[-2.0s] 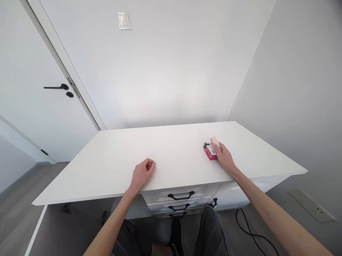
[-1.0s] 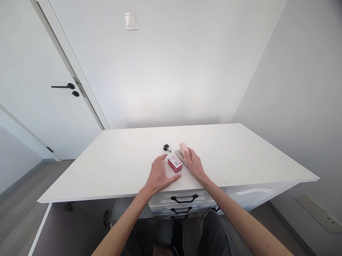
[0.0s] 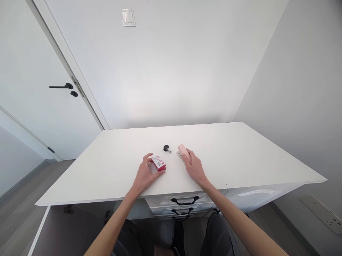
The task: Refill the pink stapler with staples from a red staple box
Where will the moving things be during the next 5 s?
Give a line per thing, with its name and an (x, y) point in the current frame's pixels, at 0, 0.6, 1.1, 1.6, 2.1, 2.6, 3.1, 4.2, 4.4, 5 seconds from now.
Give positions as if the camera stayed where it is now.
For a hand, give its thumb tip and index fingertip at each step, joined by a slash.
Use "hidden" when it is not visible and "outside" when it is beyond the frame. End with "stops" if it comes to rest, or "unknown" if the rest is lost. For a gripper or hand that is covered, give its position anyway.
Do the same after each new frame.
pink stapler: (183, 152) (183, 152) (183, 152) (183, 153) (183, 153) (183, 152) (183, 152) (183, 151) (183, 151) (177, 158)
red and white staple box: (158, 161) (159, 161) (153, 158) (157, 163) (147, 167) hidden hidden (116, 164) stops
red and white staple box: (159, 166) (159, 165) (154, 162) (160, 169) (159, 167) (167, 166) hidden (123, 158) stops
red and white staple box: (160, 169) (160, 169) (161, 169) (170, 165) (178, 164) (178, 164) (162, 159) (130, 154) stops
black-headed keys: (167, 149) (167, 149) (167, 149) (167, 149) (167, 149) (167, 149) (167, 149) (156, 143) (141, 143) (131, 149)
left hand: (163, 170)/(153, 155) (163, 169)/(152, 155) (156, 164)/(150, 153) (162, 168)/(153, 153) (151, 170)/(146, 161) (176, 173)/(172, 158) (162, 162)/(162, 154) (165, 152)/(166, 147) (150, 151)/(151, 147) (166, 165)/(165, 154)
right hand: (184, 154)/(183, 150) (184, 154)/(183, 150) (184, 154)/(183, 150) (184, 154)/(183, 150) (184, 155)/(183, 150) (184, 154)/(183, 150) (184, 154)/(183, 150) (185, 153)/(183, 149) (185, 153)/(183, 150) (179, 163)/(177, 157)

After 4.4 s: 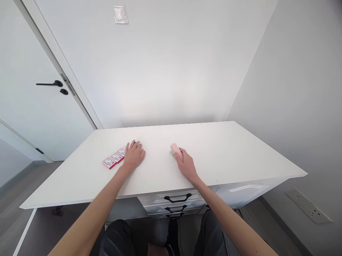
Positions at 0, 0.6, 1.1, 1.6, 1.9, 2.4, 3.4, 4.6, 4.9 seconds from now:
pink stapler: (176, 151) (170, 158) (163, 160) (163, 162) (164, 163) (168, 162) (167, 164) (164, 166) (158, 168)
black-headed keys: (134, 143) (123, 149) stops
left hand: (143, 150)/(144, 147) (158, 165)/(158, 153) (162, 165)/(163, 161) (163, 167)/(163, 167) (164, 170)/(163, 169) (166, 172)/(164, 168) (163, 170)/(163, 171) (145, 154)/(144, 153) (139, 154)/(138, 154)
right hand: (177, 152)/(176, 149) (172, 162)/(170, 156) (166, 164)/(163, 155) (166, 166)/(164, 162) (166, 166)/(165, 162) (167, 164)/(167, 160) (166, 165)/(166, 160) (166, 167)/(164, 159) (163, 172)/(160, 161)

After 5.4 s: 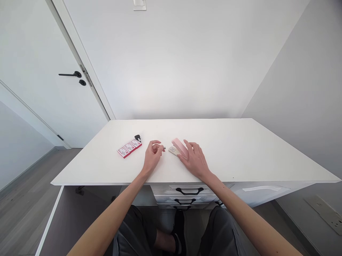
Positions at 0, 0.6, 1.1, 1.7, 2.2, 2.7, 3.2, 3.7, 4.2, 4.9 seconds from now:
pink stapler: (179, 149) (180, 148) (182, 147) (175, 138) (162, 131) (159, 131) (145, 133) stops
red and white staple box: (136, 144) (136, 144) (136, 144) (136, 144) (136, 144) (136, 144) (136, 144) (137, 144) (142, 148) (166, 157)
small strip of metal staples: (164, 149) (182, 145) (198, 142) (200, 142) (198, 142) (199, 142) (197, 143) (196, 143) (196, 144) (188, 147)
left hand: (163, 146)/(161, 144) (178, 157)/(176, 149) (183, 167)/(190, 159) (181, 156)/(186, 147) (174, 147)/(173, 143) (171, 146)/(168, 136) (159, 146)/(159, 141) (141, 147)/(133, 139) (147, 151)/(139, 144) (166, 161)/(165, 154)
right hand: (180, 155)/(183, 141) (179, 159)/(176, 158) (201, 144)/(199, 143) (202, 143)/(200, 145) (201, 143)/(199, 145) (201, 143)/(199, 144) (200, 143)/(198, 145) (199, 144)/(197, 146) (197, 144)/(196, 147) (189, 147)/(189, 152)

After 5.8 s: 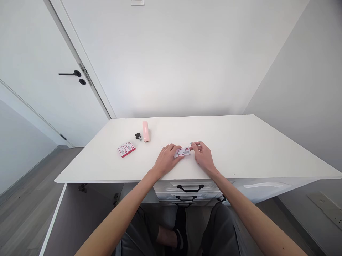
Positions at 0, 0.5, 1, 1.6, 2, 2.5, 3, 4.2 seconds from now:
red and white staple box: (183, 152) (185, 153) (187, 156) (186, 156) (185, 156) (185, 158) (184, 159) (189, 161)
small strip of metal staples: (191, 143) (193, 142) (194, 142) (182, 149) (179, 154) hidden hidden hidden
left hand: (183, 156)/(182, 150) (185, 158)/(184, 151) (182, 152)/(177, 146) (176, 151)/(175, 147) (176, 149)/(174, 148) (180, 156)/(178, 150) (180, 156)/(181, 151) (188, 167)/(184, 160)
right hand: (192, 142)/(192, 146) (194, 141)/(194, 146) (196, 141)/(194, 145) (185, 149)/(183, 150) (182, 152)/(180, 152) (186, 150)/(184, 151) (185, 152)/(183, 152) (189, 146)/(182, 146)

